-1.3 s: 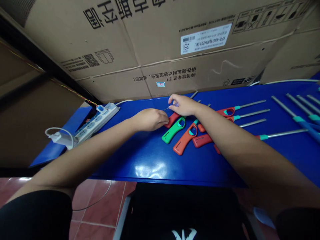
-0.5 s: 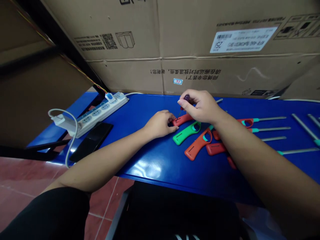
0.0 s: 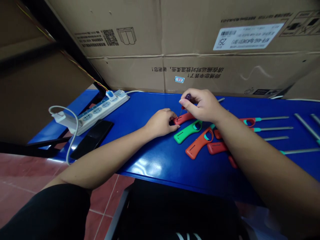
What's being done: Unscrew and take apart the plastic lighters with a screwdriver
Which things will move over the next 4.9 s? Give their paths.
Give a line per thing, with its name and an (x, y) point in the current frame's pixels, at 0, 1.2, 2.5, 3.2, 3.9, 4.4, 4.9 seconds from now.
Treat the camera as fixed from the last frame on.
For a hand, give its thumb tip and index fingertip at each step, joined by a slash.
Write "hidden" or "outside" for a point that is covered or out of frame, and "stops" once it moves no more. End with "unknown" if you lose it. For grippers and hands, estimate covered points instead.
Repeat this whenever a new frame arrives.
small screwdriver with red-purple handle: (186, 101) (184, 108) (189, 102) (204, 91) hidden hidden (226, 92)
red utility lighter: (186, 118) (186, 118) (186, 115) (187, 106) (155, 100) (155, 83) (163, 73)
left hand: (178, 127)/(176, 122) (176, 125)/(175, 121) (177, 122)/(179, 112) (179, 117)/(180, 98) (132, 86)/(155, 40) (140, 50)/(167, 31) (166, 66)/(180, 58)
right hand: (180, 102)/(182, 104) (183, 105)/(182, 100) (187, 109)/(176, 95) (208, 74)/(200, 83) unknown

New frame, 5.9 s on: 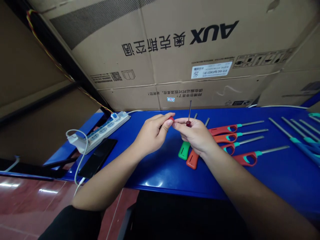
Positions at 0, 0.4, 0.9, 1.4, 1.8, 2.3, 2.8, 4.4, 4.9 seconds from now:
small screwdriver with red-purple handle: (189, 120) (190, 122) (191, 121) (176, 138) (179, 133) (183, 124) (182, 125) (183, 118) (183, 118)
red utility lighter: (171, 120) (172, 121) (173, 124) (158, 140) (156, 142) (155, 150) (154, 139) (171, 97) (163, 127)
left hand: (173, 121)/(177, 116) (174, 124)/(178, 117) (174, 126)/(177, 118) (173, 119)/(173, 131) (171, 120)/(171, 131) (172, 122)/(173, 132) (162, 115)/(166, 121) (175, 48)/(186, 61) (151, 98)/(151, 100)
right hand: (170, 124)/(172, 124) (171, 125)/(175, 125) (173, 126)/(177, 127) (177, 130)/(174, 133) (173, 128)/(173, 128) (171, 123)/(172, 131) (170, 128)/(172, 131) (275, 140)/(268, 138) outside/(316, 184)

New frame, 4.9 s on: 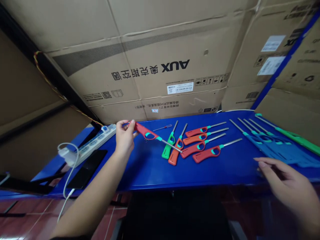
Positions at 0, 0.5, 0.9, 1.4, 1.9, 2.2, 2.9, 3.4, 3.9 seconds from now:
red utility lighter: (146, 133) (153, 146) (158, 148) (163, 141) (181, 127) (186, 121) (183, 123) (189, 117) (180, 119)
green utility lighter: (169, 147) (169, 147) (169, 147) (170, 141) (188, 129) (193, 126) (191, 125) (195, 119) (189, 121)
orange utility lighter: (175, 152) (175, 152) (175, 152) (175, 147) (191, 135) (192, 132) (191, 130) (193, 123) (189, 122)
red utility lighter: (197, 131) (197, 131) (197, 131) (199, 134) (199, 137) (196, 138) (197, 136) (198, 127) (196, 127)
orange utility lighter: (195, 139) (195, 139) (195, 139) (194, 147) (191, 145) (193, 148) (191, 145) (189, 135) (189, 133)
red utility lighter: (193, 149) (193, 149) (193, 149) (193, 158) (193, 153) (194, 160) (193, 156) (187, 142) (185, 141)
red utility lighter: (207, 154) (207, 154) (202, 156) (211, 167) (192, 166) (207, 164) (204, 163) (197, 149) (210, 141)
blue utility lighter: (263, 149) (263, 149) (263, 149) (263, 149) (263, 149) (263, 149) (263, 149) (263, 149) (257, 144)
blue utility lighter: (272, 149) (272, 149) (272, 149) (272, 149) (272, 149) (272, 149) (272, 149) (272, 149) (266, 142)
blue utility lighter: (282, 151) (282, 151) (282, 151) (282, 151) (282, 151) (282, 151) (282, 151) (282, 151) (274, 140)
left hand: (134, 111)/(136, 113) (145, 144)/(140, 147) (152, 152)/(155, 147) (176, 156)/(174, 144) (187, 141)/(191, 131) (189, 130)/(191, 124) (193, 133)/(188, 125) (195, 124)/(192, 117) (220, 154)/(218, 141)
right hand: (257, 163)/(253, 162) (214, 160)/(211, 146) (197, 152)/(196, 137) (190, 149)/(189, 139) (194, 150)/(190, 144) (204, 143)/(198, 139) (203, 170)/(198, 148) (194, 153)/(192, 137) (259, 142)/(273, 139)

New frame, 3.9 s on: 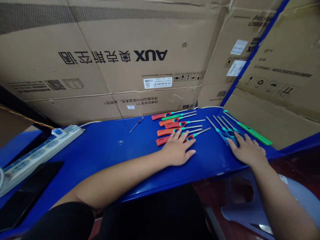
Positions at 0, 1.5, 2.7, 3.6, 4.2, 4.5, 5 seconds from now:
small screwdriver with red-purple handle: (137, 123) (137, 123) (139, 124) (137, 136) (133, 140) stops
red utility lighter: (188, 138) (180, 141) stops
blue utility lighter: (225, 137) (170, 155) (140, 147) (144, 149) stops
blue utility lighter: (231, 136) (168, 172) (131, 161) stops
blue utility lighter: (238, 135) (168, 181) (135, 171) stops
blue utility lighter: hidden (163, 190) (136, 184) stops
left hand: (197, 152)/(195, 139) (165, 203)/(168, 163) (122, 135)/(124, 137) (133, 156)/(135, 148) (137, 158)/(137, 150) stops
right hand: (226, 136)/(236, 132) (168, 174)/(168, 156) (145, 123)/(144, 122) (138, 132)/(144, 132) (129, 142)/(138, 142) (126, 141)/(138, 142) (127, 142)/(134, 142)

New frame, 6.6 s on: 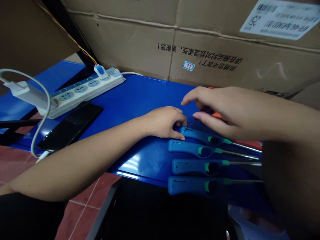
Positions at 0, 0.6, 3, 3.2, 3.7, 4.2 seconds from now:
small screwdriver with red-purple handle: (201, 112) hidden (280, 166) (215, 190) (203, 195) (289, 176)
blue utility lighter: (202, 136) (202, 136) (207, 138) stops
blue utility lighter: (195, 186) (195, 186) (195, 186) (195, 186) (201, 187) (265, 185)
left hand: (183, 139)/(184, 129) (184, 140)/(185, 128) (188, 131)/(189, 131) (185, 131)/(185, 132) (182, 130)/(180, 131) (181, 131)/(181, 131)
right hand: (196, 117)/(184, 110) (195, 116)/(188, 107) (282, 191)/(269, 172) (224, 202)/(220, 190) (212, 201)/(204, 195) (311, 169)/(289, 163)

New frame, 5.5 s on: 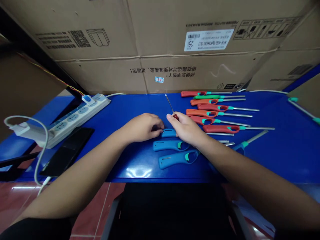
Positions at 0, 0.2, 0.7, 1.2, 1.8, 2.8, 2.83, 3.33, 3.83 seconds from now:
left hand: (161, 132)/(163, 132) (160, 133)/(163, 134) (159, 133)/(159, 134) (167, 125)/(160, 129) (162, 132)/(162, 131) (167, 129)/(158, 129) stops

